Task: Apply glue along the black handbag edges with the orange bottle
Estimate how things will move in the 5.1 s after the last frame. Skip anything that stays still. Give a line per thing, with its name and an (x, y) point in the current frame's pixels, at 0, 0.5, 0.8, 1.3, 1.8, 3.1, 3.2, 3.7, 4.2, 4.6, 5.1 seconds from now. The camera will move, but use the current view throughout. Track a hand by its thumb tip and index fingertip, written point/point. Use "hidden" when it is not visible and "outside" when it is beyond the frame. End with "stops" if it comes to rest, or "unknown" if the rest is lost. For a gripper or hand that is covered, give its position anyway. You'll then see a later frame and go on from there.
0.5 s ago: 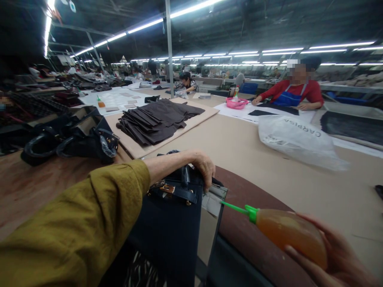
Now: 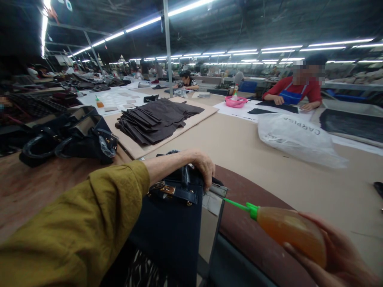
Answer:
orange glue bottle with green nozzle: (288, 231) (301, 227) (309, 224) (300, 204) (289, 206) (281, 215) (281, 217) (273, 226) (269, 232) (271, 236) (285, 232)
black handbag with gold clasp: (177, 219) (176, 220) (188, 192) (201, 185) (200, 188) (198, 193) (198, 193) (200, 195) (197, 198) (198, 199) (205, 187)
left hand: (206, 193)/(205, 191) (206, 190)/(206, 188) (217, 167)/(217, 166) (225, 165)/(225, 164) (224, 166)/(223, 164) (223, 169)/(223, 165) (223, 170)/(223, 165) (224, 173)/(224, 169) (224, 179)/(225, 177) (221, 189)/(221, 185) (226, 174)/(227, 169)

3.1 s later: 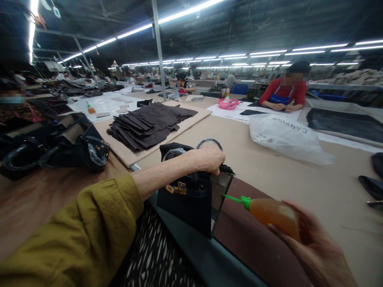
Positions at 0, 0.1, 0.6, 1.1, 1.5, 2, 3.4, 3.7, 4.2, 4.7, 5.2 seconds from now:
orange glue bottle with green nozzle: (273, 216) (272, 218) (266, 227) (262, 234) (264, 237) (278, 233) (261, 226) (259, 223) (262, 227) (265, 231) (261, 229)
black handbag with gold clasp: (191, 198) (191, 198) (192, 200) (190, 204) (190, 205) (196, 192) (183, 200) (183, 200) (180, 206) (179, 208) (178, 210)
left hand: (215, 172)/(215, 167) (215, 173)/(215, 168) (215, 177)/(216, 172) (215, 182)/(217, 180) (213, 193)/(213, 189) (217, 177)/(217, 173) (209, 188)/(210, 186) (209, 190)/(210, 188) (208, 197)/(210, 193) (206, 201)/(211, 196) (206, 200)/(210, 197)
right hand: (274, 227)/(282, 204) (274, 228)/(281, 206) (267, 236)/(273, 215) (263, 243)/(268, 221) (266, 243)/(271, 222) (282, 237)/(282, 219) (263, 227)/(268, 212) (260, 227)/(267, 212) (262, 227)/(267, 214) (266, 228)/(271, 217) (260, 232)/(267, 216)

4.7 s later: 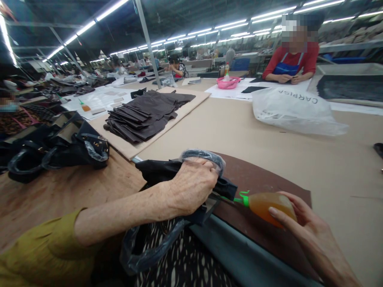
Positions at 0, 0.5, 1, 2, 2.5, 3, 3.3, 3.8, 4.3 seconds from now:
orange glue bottle with green nozzle: (271, 208) (266, 207) (267, 211) (266, 210) (267, 214) (271, 220) (273, 225) (273, 230) (275, 239)
black handbag with gold clasp: (180, 195) (178, 197) (179, 199) (179, 202) stops
left hand: (207, 186)/(212, 181) (207, 185)/(211, 181) (207, 187)/(211, 184) (204, 193)/(212, 187) (205, 191)/(210, 188) stops
right hand: (271, 206)/(276, 195) (265, 210)/(272, 193) (267, 212)/(273, 197) (265, 210)/(272, 197) (268, 210)/(271, 199) (272, 214)/(271, 204) (273, 219)/(272, 207) (275, 226)/(272, 208) (276, 229)/(270, 216)

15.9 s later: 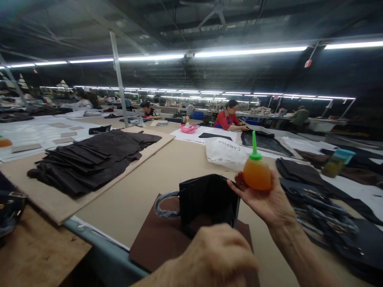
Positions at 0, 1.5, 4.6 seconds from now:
orange glue bottle with green nozzle: (257, 172) (228, 181) (239, 241)
black handbag with gold clasp: (208, 209) (193, 236) outside
right hand: (269, 170)/(252, 166) (230, 175)/(224, 167) (238, 249)/(244, 224)

